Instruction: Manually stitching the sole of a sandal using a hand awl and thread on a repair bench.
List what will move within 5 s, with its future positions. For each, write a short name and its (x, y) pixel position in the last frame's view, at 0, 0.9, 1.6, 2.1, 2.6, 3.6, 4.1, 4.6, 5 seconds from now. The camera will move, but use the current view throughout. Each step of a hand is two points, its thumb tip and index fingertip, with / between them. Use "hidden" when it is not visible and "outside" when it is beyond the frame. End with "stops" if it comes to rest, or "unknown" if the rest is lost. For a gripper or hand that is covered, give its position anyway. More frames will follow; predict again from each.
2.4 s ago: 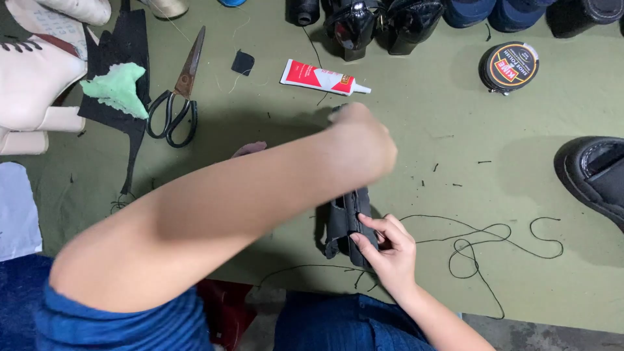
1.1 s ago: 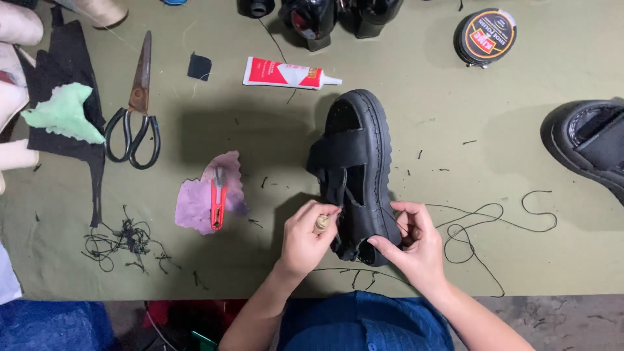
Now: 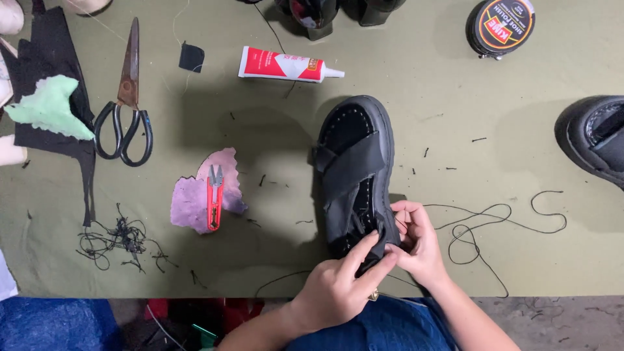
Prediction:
black sandal: (355, 180) (341, 193) stops
hand awl with wooden handle: (372, 294) (332, 241) (321, 231) (319, 233) (317, 234) (335, 241) (323, 235) (319, 234) (284, 237)
long black thread: (473, 224) (465, 219) (461, 217) (462, 219) (460, 219) (459, 219) (458, 221) stops
left hand: (370, 266)/(392, 253) (335, 227)/(337, 220) (332, 227)/(332, 228) (329, 229)/(331, 229) (329, 229)/(329, 230) (334, 230)/(337, 232) (336, 231)/(331, 232) (332, 235)/(332, 225) (305, 233)/(309, 225)
right hand: (384, 245)/(392, 211) (370, 261)/(382, 223) (367, 261)/(381, 224) (367, 260)/(381, 224) (367, 261)/(381, 226) (371, 259)/(384, 224) (369, 260)/(382, 225) (370, 260)/(383, 226) (373, 256)/(386, 222)

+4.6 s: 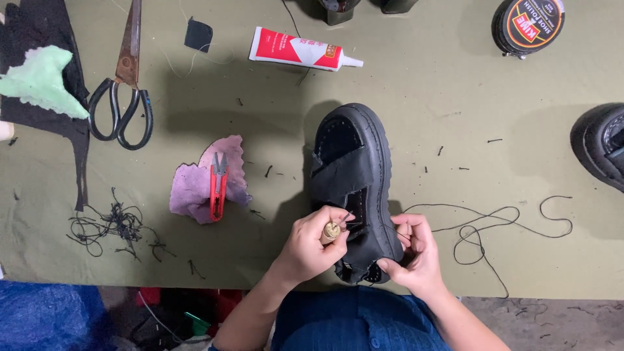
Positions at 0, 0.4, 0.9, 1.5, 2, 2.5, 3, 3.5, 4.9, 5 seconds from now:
black sandal: (353, 191) (356, 190) (355, 194) (353, 180) (351, 175) (357, 188) (362, 167) (371, 160) (371, 149) (370, 149)
hand awl with wooden handle: (331, 231) (297, 233) (339, 276) hidden hidden (391, 313) (348, 186) (347, 196) (343, 147) (340, 151)
long black thread: (475, 225) (478, 226) (485, 232) (497, 246) (499, 243) (502, 240) (502, 240) (509, 240) (427, 189) (422, 184)
left hand: (344, 233)/(345, 222) (317, 230)/(323, 222) (365, 283)/(342, 280) (351, 249)/(391, 218) (387, 278)/(410, 263) (396, 288)/(405, 292) (360, 185)/(376, 156) (371, 201)/(380, 180) (364, 163)/(364, 154) (360, 168)/(363, 154)
right hand: (380, 259)/(394, 225) (383, 255)/(397, 221) (381, 262)/(395, 225) (383, 250)/(391, 216) (389, 233)/(387, 199) (376, 243)/(396, 192) (386, 191)/(387, 178) (385, 227)/(381, 218) (563, 350)/outside outside

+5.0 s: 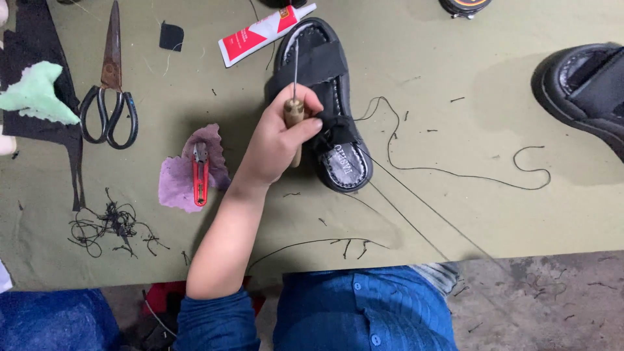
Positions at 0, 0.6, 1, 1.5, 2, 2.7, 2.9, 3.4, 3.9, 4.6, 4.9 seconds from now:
black sandal: (322, 102) (319, 110) (318, 93) (335, 93) (325, 118) (330, 153) stops
hand awl with wooden handle: (294, 107) (342, 220) (309, 107) (308, 102) (319, 157) (331, 216) (337, 216) (322, 216) stops
long black thread: (414, 169) (429, 156) (429, 156) (429, 156) (429, 156) (429, 156) (429, 156) (429, 156) (433, 153) (435, 157) (437, 159)
red and white glue tube: (263, 33) (261, 27) (261, 27) (255, 16) (254, 23) stops
left hand: (316, 122)/(316, 108) (349, 196)/(353, 201) (324, 99)/(326, 95) (332, 110)/(332, 62) (320, 185)/(348, 179) (325, 210)/(343, 192) (336, 201)/(351, 189) (328, 207)/(333, 203) (328, 205)/(332, 203) stops
right hand: (610, 314)/(619, 315) (364, 184)/(364, 123) (344, 115)/(351, 110) (350, 91)/(329, 87) (361, 173)/(357, 168) (363, 210)/(359, 213) (363, 207)/(361, 213) (384, 180)/(375, 170) (365, 176)/(377, 171) (367, 170)/(360, 165) (369, 168)/(360, 165)

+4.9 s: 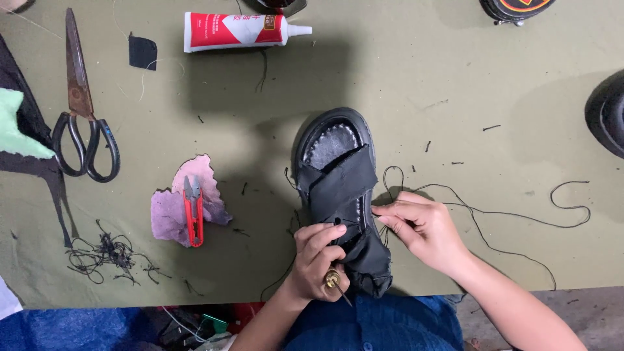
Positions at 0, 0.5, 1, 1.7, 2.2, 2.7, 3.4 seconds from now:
black sandal: (340, 201) (341, 199) (343, 205) (347, 268) (349, 242) (356, 250) (345, 253)
hand awl with wooden handle: (332, 279) (332, 278) (314, 287) (330, 348) (336, 271) outside (313, 325)
long black thread: (464, 205) (469, 206) (471, 213) (470, 221) stops
left hand: (340, 264)/(342, 258) (340, 263)/(341, 258) (330, 273)/(337, 255) (344, 326)/(349, 320) (362, 278)/(346, 267) outside (331, 299)/(347, 283)
right hand: (383, 217)/(372, 211) (387, 217)/(373, 209) (402, 223)/(390, 208) (410, 313)/(403, 306) (406, 280)/(411, 245) (350, 277)/(347, 234) (373, 281)/(352, 250)

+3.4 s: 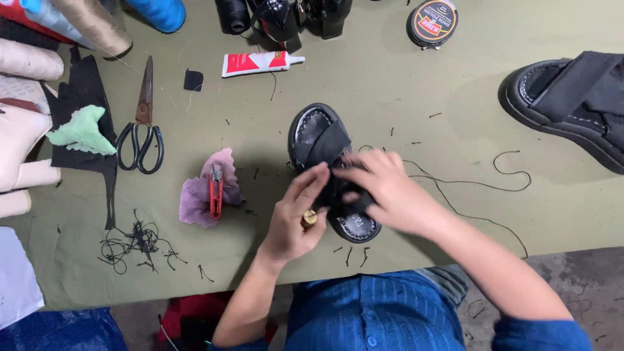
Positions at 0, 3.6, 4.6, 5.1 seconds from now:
hand awl with wooden handle: (309, 218) (332, 208) (335, 243) (297, 207)
long black thread: (434, 179) (423, 171) (402, 175) (401, 174)
left hand: (323, 208)/(331, 173) (353, 217)/(342, 181) (350, 238)/(354, 230) (312, 206)/(314, 201)
right hand: (355, 200)/(338, 180) outside (515, 215)/(509, 175) (358, 258)/(362, 240)

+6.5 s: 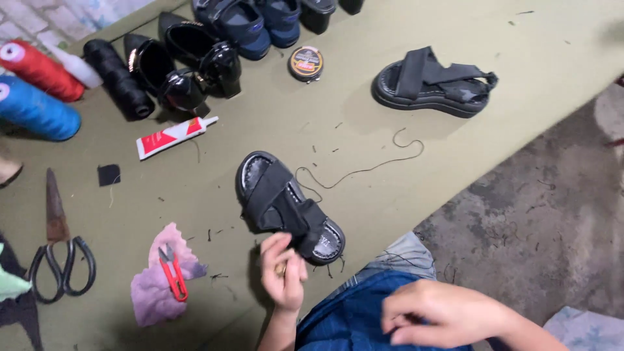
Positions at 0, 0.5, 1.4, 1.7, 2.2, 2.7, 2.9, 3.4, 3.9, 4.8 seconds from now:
hand awl with wooden handle: (281, 268) (309, 310) (333, 270) (324, 255) (309, 232) (296, 210) (291, 202) (273, 221) (290, 205) (317, 227)
left hand: (295, 257)/(294, 245) (293, 300)/(302, 285) (331, 265)/(324, 250) (329, 253)/(327, 245) (308, 206)/(301, 201) (303, 227)/(300, 211) (302, 210)/(289, 193) (278, 228)/(273, 199) (285, 211)/(286, 204) (316, 223)/(314, 207)
right hand: (386, 334)/(391, 332) (317, 263)/(310, 264) (416, 230)/(415, 246) (390, 206)/(381, 218) (330, 216)/(324, 199) (312, 216)/(297, 201) (316, 208)/(308, 211) (323, 207)/(316, 187) (318, 233)/(313, 189) (322, 199)/(312, 183)

